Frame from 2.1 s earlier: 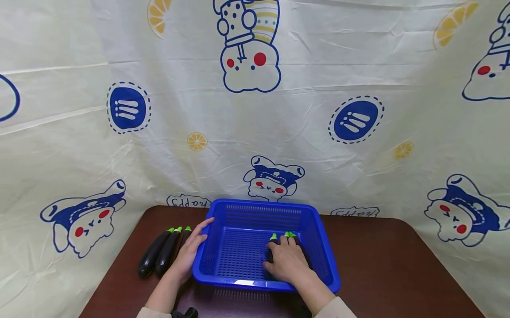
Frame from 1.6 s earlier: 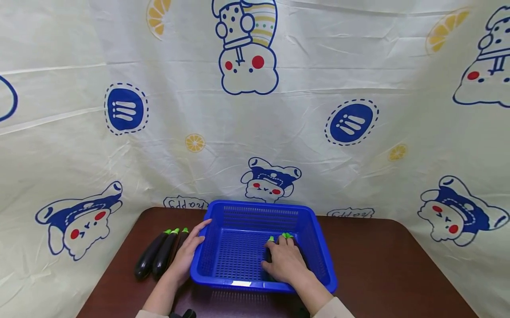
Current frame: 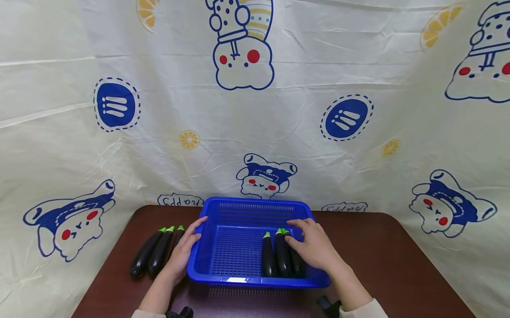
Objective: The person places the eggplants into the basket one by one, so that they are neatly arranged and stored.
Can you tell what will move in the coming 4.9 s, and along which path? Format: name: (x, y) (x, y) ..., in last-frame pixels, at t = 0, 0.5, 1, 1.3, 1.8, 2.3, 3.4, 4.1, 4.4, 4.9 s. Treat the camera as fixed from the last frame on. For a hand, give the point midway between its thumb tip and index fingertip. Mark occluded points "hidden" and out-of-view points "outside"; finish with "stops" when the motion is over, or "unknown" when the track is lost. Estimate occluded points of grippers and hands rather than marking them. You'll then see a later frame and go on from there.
left hand: (213, 224) (213, 224) (213, 224) (213, 224) (214, 224) (210, 220) (177, 225) (165, 233) stops
right hand: (294, 228) (315, 225) (322, 232) stops

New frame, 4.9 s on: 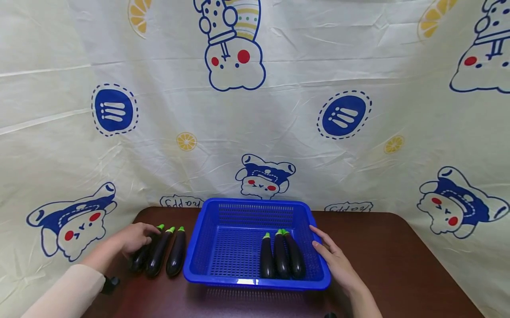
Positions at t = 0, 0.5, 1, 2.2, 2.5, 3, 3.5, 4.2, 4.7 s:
dark purple eggplant: (144, 252) (144, 247) (149, 239) (176, 224) (184, 222) (195, 222) (204, 225) (211, 232) (213, 238)
left hand: (165, 235) (165, 231) (172, 225) (201, 208) (208, 207) (218, 207) (226, 210) (233, 219) (235, 224)

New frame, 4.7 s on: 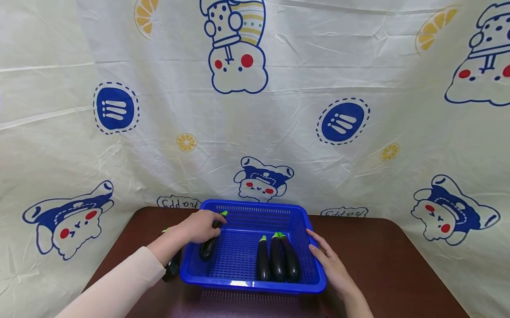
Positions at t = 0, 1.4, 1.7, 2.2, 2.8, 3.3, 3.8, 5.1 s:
dark purple eggplant: (211, 239) (216, 257) (215, 257) stops
left hand: (233, 226) (234, 241) (233, 242) (233, 244) (233, 242) (233, 241) (233, 237) (201, 220)

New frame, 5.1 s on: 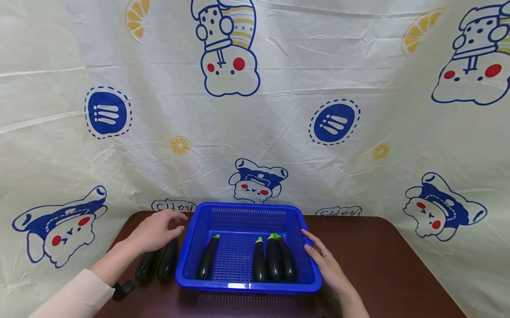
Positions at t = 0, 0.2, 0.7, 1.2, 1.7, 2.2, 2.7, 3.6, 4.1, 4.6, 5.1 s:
dark purple eggplant: (147, 261) (147, 261) (147, 261) (147, 261) (148, 257) (148, 257) (149, 250) (151, 246) (159, 242) (168, 236) (176, 231)
left hand: (196, 223) (192, 223) (178, 231) (171, 238) (171, 245) (171, 245) (171, 240) (174, 234) (181, 231) (191, 226) (198, 223)

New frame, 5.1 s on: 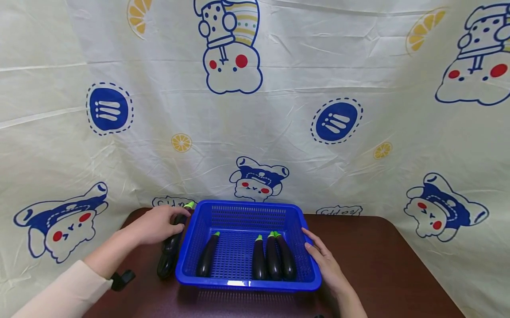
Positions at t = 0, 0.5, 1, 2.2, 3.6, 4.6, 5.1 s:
dark purple eggplant: (177, 229) (190, 231) (201, 235) (219, 250) (224, 255) stops
left hand: (198, 221) (211, 221) (221, 225) (237, 241) (240, 249) stops

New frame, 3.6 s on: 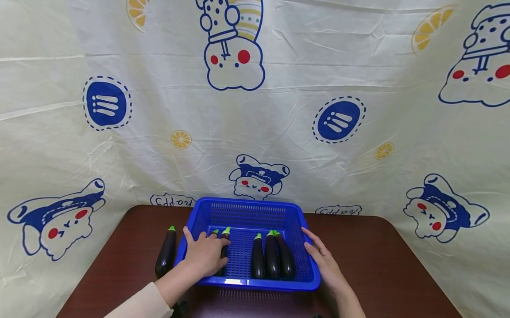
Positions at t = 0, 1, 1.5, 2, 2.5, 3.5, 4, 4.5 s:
left hand: (239, 248) (238, 250) (238, 248) (237, 247) (232, 237) (198, 217) (189, 224) (187, 236)

